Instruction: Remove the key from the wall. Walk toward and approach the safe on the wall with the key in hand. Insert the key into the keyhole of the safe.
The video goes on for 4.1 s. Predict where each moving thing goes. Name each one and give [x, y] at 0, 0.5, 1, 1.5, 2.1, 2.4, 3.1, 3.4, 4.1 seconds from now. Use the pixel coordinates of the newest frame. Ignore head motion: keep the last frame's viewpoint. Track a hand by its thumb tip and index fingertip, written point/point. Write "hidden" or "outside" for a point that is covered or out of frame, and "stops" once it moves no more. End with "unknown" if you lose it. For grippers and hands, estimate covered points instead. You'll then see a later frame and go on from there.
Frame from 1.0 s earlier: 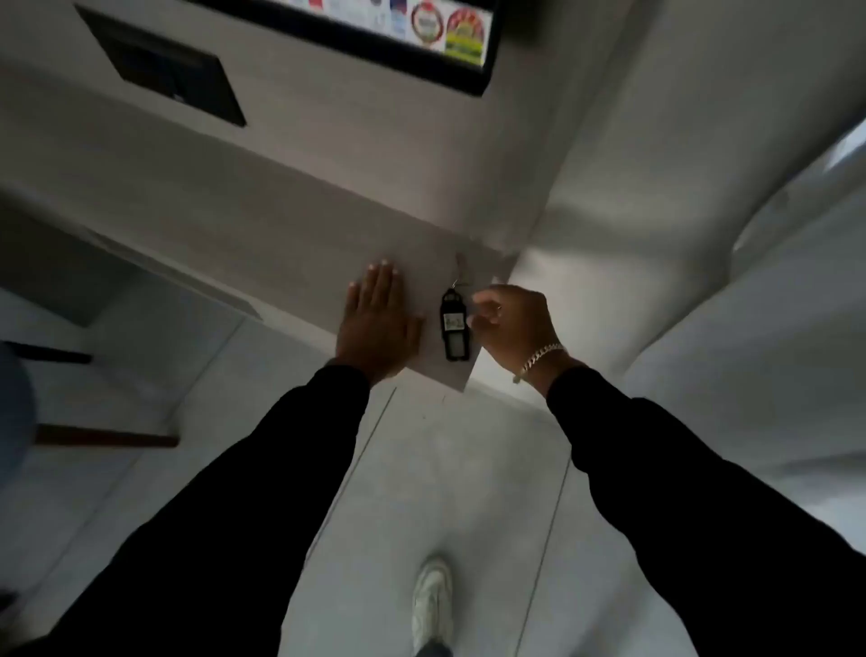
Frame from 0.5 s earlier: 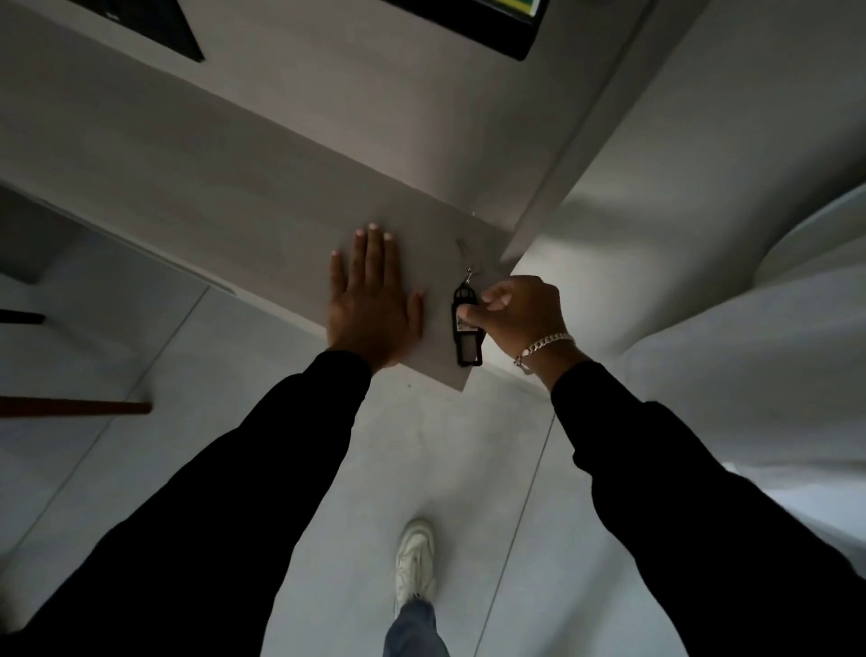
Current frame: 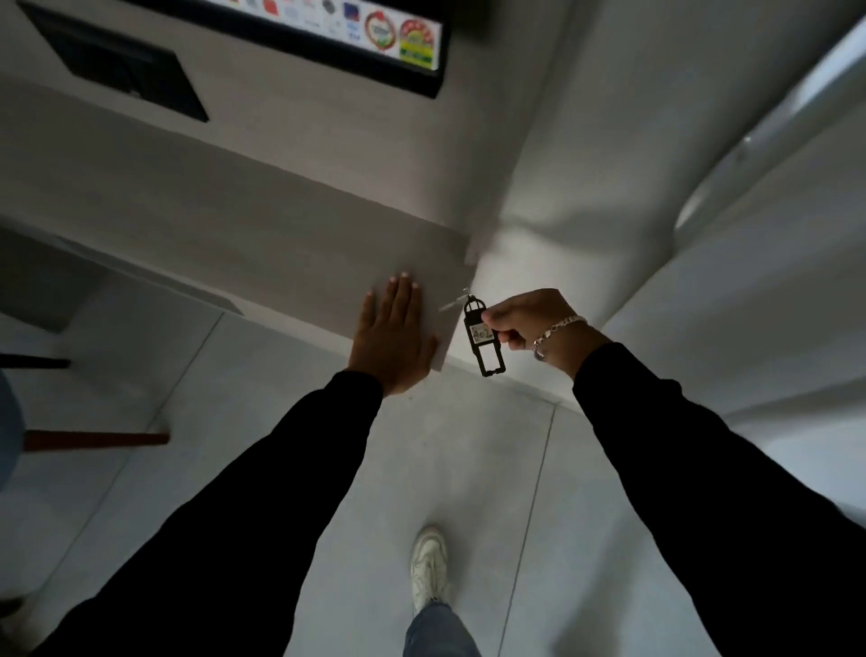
key with black plastic tag: [480, 332] [793, 417] outside outside outside hidden hidden hidden hidden
left hand: [432, 331]/[410, 284] [722, 358]/[697, 281] outside outside outside unknown
right hand: [485, 322]/[489, 326] [802, 403]/[810, 405] outside outside outside unknown

